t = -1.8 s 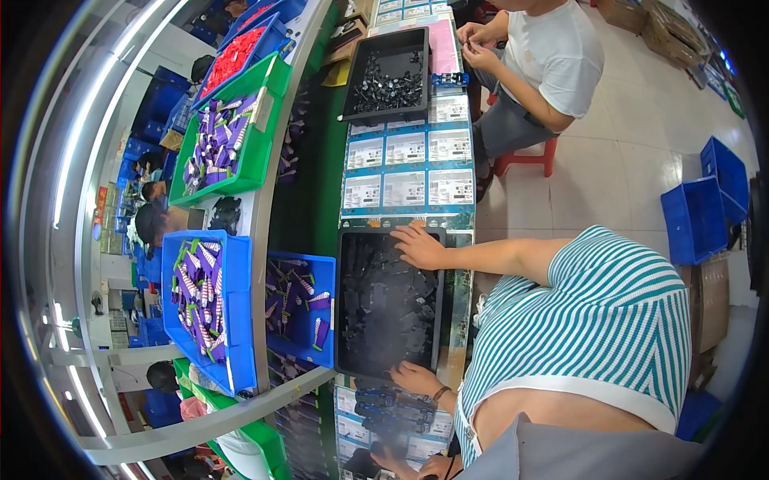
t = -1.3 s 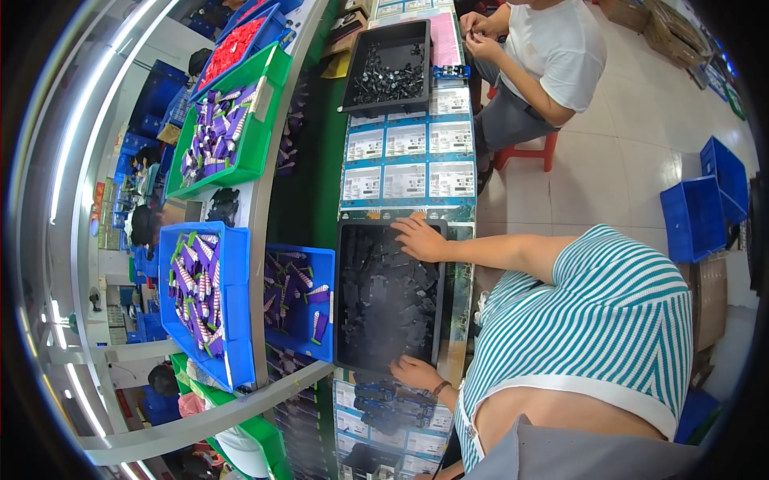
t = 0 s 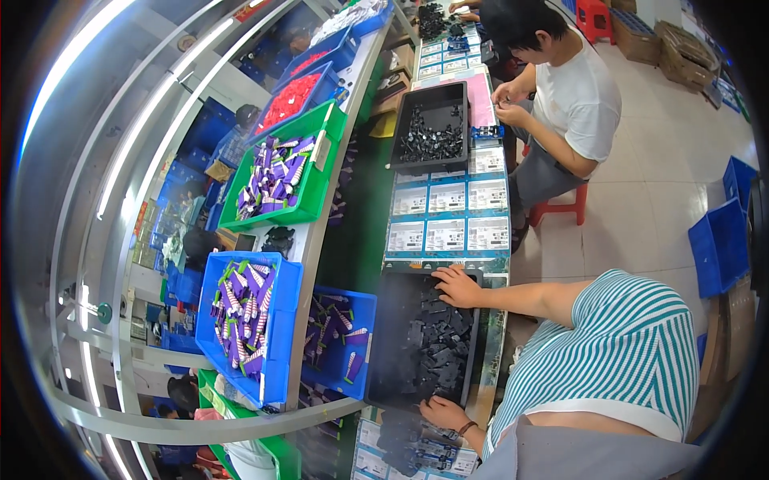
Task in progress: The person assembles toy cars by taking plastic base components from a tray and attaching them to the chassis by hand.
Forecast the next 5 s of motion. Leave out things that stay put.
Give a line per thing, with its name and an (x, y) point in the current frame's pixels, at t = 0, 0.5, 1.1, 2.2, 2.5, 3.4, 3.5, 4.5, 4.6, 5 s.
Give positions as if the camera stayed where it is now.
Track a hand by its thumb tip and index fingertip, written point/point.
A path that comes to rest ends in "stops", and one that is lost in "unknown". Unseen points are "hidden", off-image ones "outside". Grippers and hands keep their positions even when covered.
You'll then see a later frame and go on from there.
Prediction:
blue toy car body: (484, 132) (484, 132) (484, 132) (484, 132) (484, 132) (465, 240) (465, 238) (428, 393) (428, 402) (428, 421)
left hand: (434, 398)/(435, 400) (433, 399)/(434, 402) (429, 397)/(430, 401) (424, 393)/(424, 395) (428, 406)/(427, 408) (425, 407)/(418, 408) (423, 408)/(416, 409) (423, 406)/(424, 380) (422, 414)/(424, 387) (423, 429)/(426, 402)
right hand: (442, 298)/(438, 287) (439, 303)/(438, 288) (445, 304)/(437, 291) (447, 304)/(439, 291) (447, 306)/(442, 293) (478, 242)/(463, 223) (478, 239)/(464, 221) (440, 297)/(436, 282) (440, 298)/(433, 282) (425, 332)/(397, 338)

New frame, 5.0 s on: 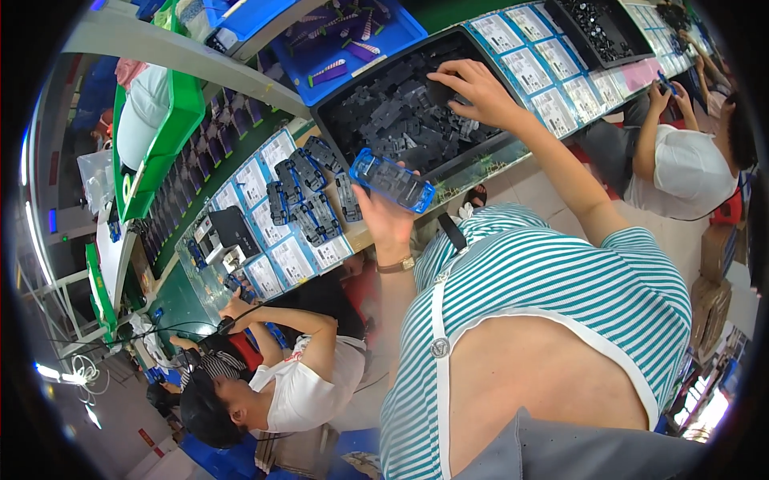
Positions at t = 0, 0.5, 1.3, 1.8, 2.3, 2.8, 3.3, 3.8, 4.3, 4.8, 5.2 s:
blue toy car body: (392, 181) (397, 193) (419, 191) (408, 190) (408, 181) (401, 183) (389, 185) (392, 179) (387, 176) (379, 180) (363, 196)
black plastic car base plate: hidden hidden hidden (449, 96) (413, 180) (404, 186) (391, 191) (393, 186) (388, 179) (379, 185) (362, 199)
left hand: (351, 186)/(381, 161) (353, 199)/(383, 173) (364, 195)/(398, 171) (356, 197)/(386, 167) (362, 189)/(383, 152) (398, 176)/(393, 158) (363, 179)/(375, 156) (366, 175)/(371, 154) (367, 170)/(363, 152) (334, 175)/(344, 155) (337, 185)/(334, 169)
right hand: (457, 102)/(434, 77) (464, 101)/(457, 86) (457, 108)/(478, 92) (453, 116)/(455, 85) (429, 193)/(413, 149) (421, 199)/(405, 157) (433, 198)/(421, 163) (427, 187)/(416, 162) (420, 189)/(412, 156) (423, 183)/(412, 156) (409, 196)/(400, 172)

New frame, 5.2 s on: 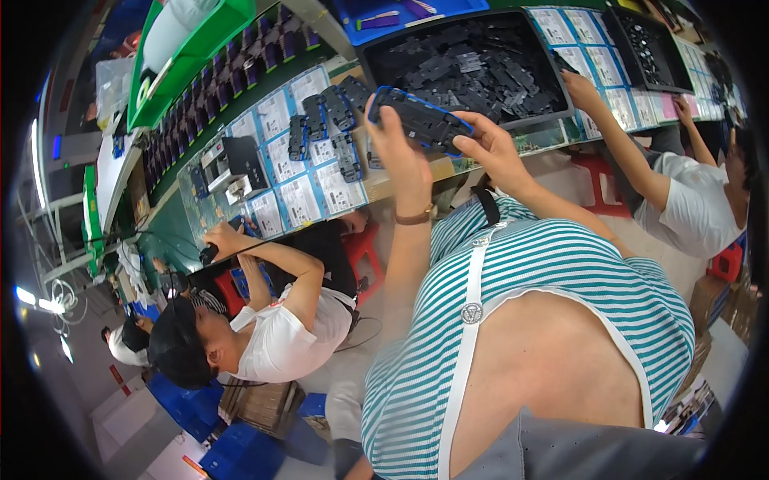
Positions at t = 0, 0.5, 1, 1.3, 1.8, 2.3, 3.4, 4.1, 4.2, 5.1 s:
blue toy car body: (421, 120) (323, 177) (330, 165) stops
black plastic car base plate: (419, 122) (323, 176) (330, 164) stops
blue toy car body: (562, 64) (562, 64) (579, 65) (568, 67) (568, 64) (501, 114) (503, 108) (481, 141) (483, 139) (493, 148)
left hand: (385, 111)/(382, 97) (317, 176)/(310, 179) (315, 170)/(312, 178) (319, 164)/(312, 166) (474, 100)/(496, 94) (439, 127)/(462, 106) (422, 124)/(454, 96) (409, 158)/(435, 130) (412, 155)/(438, 127) (403, 163)/(433, 125)
right hand: (456, 142)/(450, 117) (470, 125)/(463, 103) (577, 90)/(588, 77) (567, 87)/(573, 60) (561, 91)/(570, 61) (523, 79)/(535, 69) (523, 69)/(524, 47) (516, 74)/(490, 63) (519, 78)/(496, 68) (511, 93)/(504, 73)

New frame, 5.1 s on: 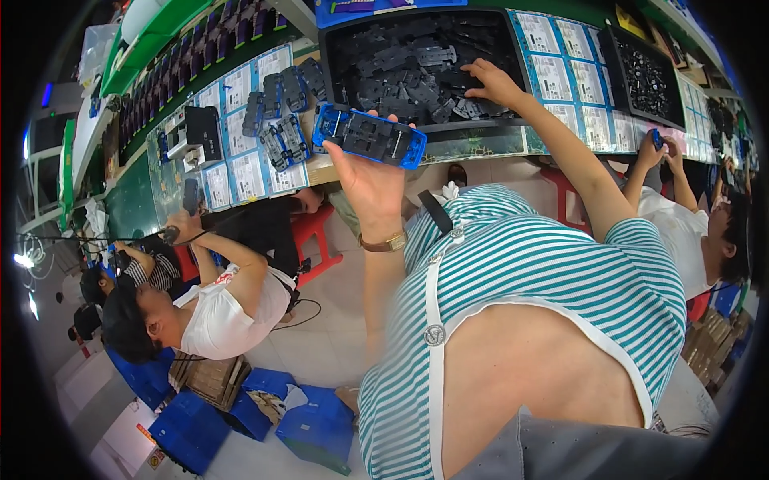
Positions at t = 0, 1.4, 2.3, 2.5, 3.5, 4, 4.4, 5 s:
blue toy car body: (369, 136) (327, 139) (348, 143) (351, 146) (347, 158) (357, 141) (361, 138) (391, 121)
black plastic car base plate: hidden (329, 136) (348, 147) (351, 152) (346, 159) (355, 143) (360, 140) (389, 126)
left hand: (318, 148)/(357, 113) (335, 135)/(345, 110) (330, 135)/(336, 111) (309, 146)/(323, 113) (311, 129)/(324, 112) (339, 126)/(348, 107) (345, 126)/(351, 109) (324, 105)/(339, 88)
right hand: (468, 91)/(465, 71) (363, 148)/(360, 106) (384, 145)/(376, 124) (387, 150)/(384, 125) (390, 155)/(383, 123) (390, 144)/(386, 119) (394, 146)/(387, 122) (410, 143)/(405, 112)

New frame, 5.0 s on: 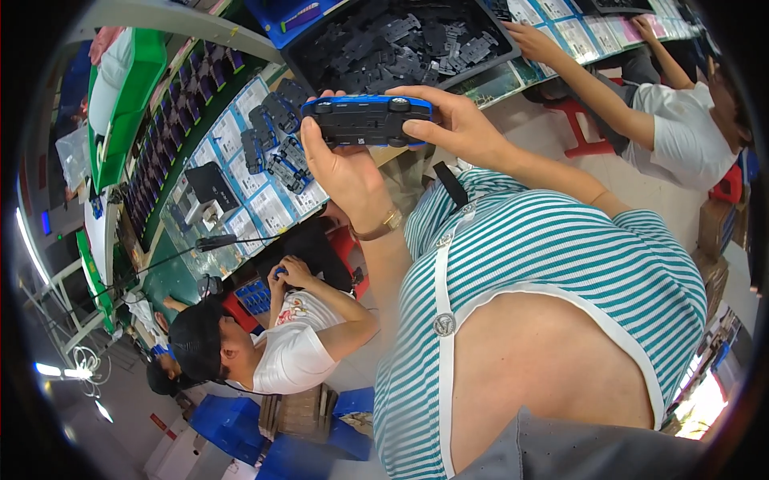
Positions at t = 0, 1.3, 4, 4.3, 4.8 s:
blue toy car body: (368, 118) (281, 198) (273, 194) stops
black plastic car base plate: (368, 124) (280, 197) (273, 193) stops
blue toy car body: (499, 11) (499, 11) (452, 68) (443, 67) (428, 46)
left hand: (303, 125)/(312, 102) (273, 198)/(268, 204) (417, 106)/(418, 83) (403, 111)/(404, 84) (373, 100)/(383, 63)
right hand: (405, 129)/(388, 100) (428, 116)/(414, 89) (443, 37)/(420, 28) (459, 30)/(452, 21) (451, 69)/(429, 30)

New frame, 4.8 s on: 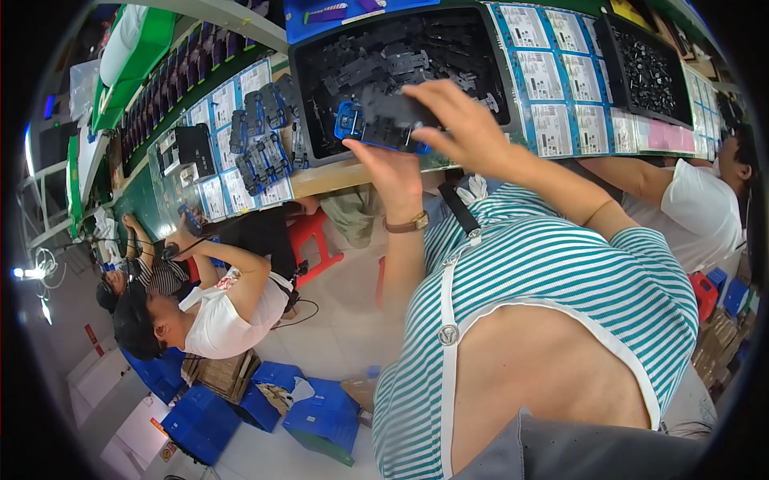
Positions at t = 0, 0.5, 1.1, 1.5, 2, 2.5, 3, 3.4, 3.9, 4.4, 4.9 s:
blue toy car body: (381, 128) (367, 130) (352, 135) (334, 153) (310, 184) (249, 212) (231, 202) (198, 181) hidden hidden hidden
black plastic car base plate: (396, 114) (375, 123) (363, 121) (346, 132) (343, 147) (311, 166) (284, 166) (222, 165) hidden hidden hidden
left hand: (340, 141)/(366, 103) (364, 131)/(380, 109) (351, 121)/(337, 102) (332, 134)/(326, 112) (309, 155)/(315, 129) (265, 166)/(273, 157) (278, 171)/(280, 157) (219, 167)/(210, 170) (234, 131)/(236, 128) (241, 93)/(232, 87) (375, 115)/(360, 102)
right hand: (417, 137)/(409, 92) (387, 143)/(381, 104) (387, 133)/(380, 103) (387, 138)/(372, 111) (379, 147)/(366, 126) (338, 169)/(329, 145) (304, 171)/(304, 149) (331, 167)/(331, 152) (425, 187)/(428, 176) (445, 172)/(452, 160) (466, 133)/(476, 116)

